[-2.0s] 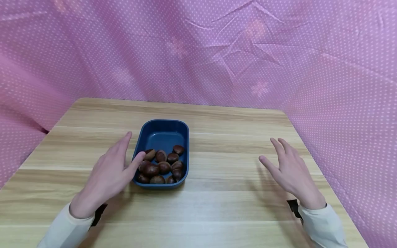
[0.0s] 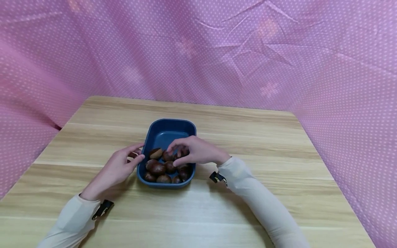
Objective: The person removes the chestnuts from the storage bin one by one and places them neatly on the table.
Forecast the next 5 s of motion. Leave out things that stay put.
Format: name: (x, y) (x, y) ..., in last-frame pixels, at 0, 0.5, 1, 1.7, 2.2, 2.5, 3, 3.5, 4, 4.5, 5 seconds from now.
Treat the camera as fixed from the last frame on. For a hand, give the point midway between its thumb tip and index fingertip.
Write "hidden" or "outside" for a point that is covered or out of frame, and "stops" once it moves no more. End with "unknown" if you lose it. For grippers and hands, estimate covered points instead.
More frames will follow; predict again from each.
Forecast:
brown chestnut: (158, 169) (158, 169) (157, 169) (158, 169) (167, 155) (177, 142) (199, 126) (208, 130) (208, 136) stops
right hand: (168, 158) (159, 165) (155, 169) (154, 169) (163, 155) (174, 142) (196, 126) (205, 130) (206, 136) stops

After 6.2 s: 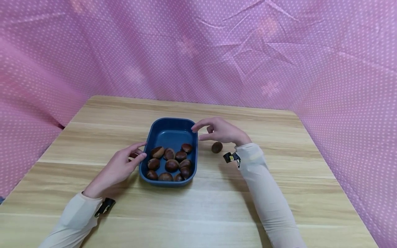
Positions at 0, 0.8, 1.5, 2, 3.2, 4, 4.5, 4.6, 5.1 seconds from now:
brown chestnut: (217, 147) (209, 138) stops
brown chestnut: (158, 152) (158, 152) (158, 152) (158, 152) (157, 154) (163, 143) (182, 139) (188, 138) (215, 132)
right hand: (193, 134) (205, 138) (183, 131) (161, 143) (154, 154) (160, 144) (179, 141) (184, 140) (211, 134)

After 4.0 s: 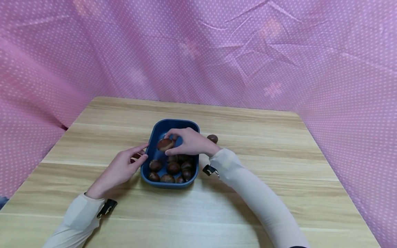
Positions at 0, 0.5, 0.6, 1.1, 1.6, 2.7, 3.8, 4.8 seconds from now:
brown chestnut: (166, 145) (185, 141) (190, 140) (218, 134) (227, 136) (228, 140) stops
right hand: (163, 146) (182, 143) (187, 141) (214, 135) (223, 138) (226, 140) (218, 130) (158, 155)

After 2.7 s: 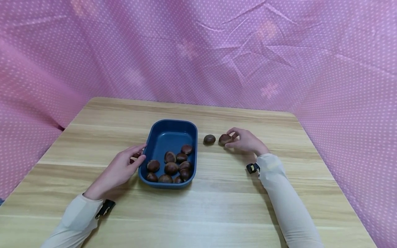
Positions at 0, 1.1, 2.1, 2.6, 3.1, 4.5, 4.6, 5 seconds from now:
brown chestnut: (153, 166) (153, 166) (153, 166) (153, 167) (153, 168) (187, 144) (193, 142) (220, 133)
right hand: (223, 141) (216, 130) (156, 155) (150, 163) (150, 168) (184, 144) (190, 143) (217, 134)

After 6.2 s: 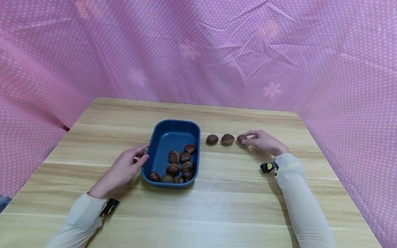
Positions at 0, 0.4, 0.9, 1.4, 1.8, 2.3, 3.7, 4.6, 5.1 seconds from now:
dark brown chestnut: (187, 174) (187, 174) (187, 174) (187, 174) (187, 174) (187, 174) (185, 168) (186, 157) (231, 131)
right hand: (239, 140) (239, 140) (241, 138) (238, 134) (220, 138) (186, 155) (183, 172) (182, 159) (227, 131)

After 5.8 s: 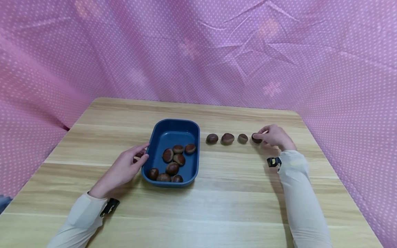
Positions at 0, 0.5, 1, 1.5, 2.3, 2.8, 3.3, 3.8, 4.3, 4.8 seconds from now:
brown chestnut: (190, 148) (190, 148) (190, 148) (190, 148) (179, 148) (168, 145) (199, 138) (215, 147) (215, 150) (212, 151)

